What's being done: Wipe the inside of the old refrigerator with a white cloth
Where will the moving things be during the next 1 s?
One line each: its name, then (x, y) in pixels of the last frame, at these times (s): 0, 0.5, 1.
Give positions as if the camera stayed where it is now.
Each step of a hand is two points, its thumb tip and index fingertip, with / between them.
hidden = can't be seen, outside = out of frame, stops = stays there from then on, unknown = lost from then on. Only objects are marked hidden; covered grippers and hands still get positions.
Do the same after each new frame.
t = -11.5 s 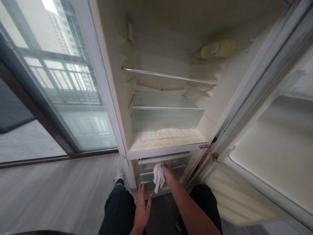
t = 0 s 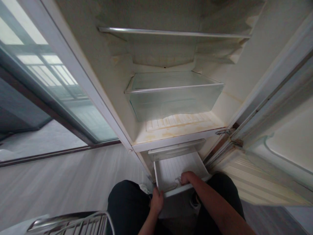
right hand: (183, 186)/(184, 185) (196, 165)/(194, 165) (191, 160)/(189, 160)

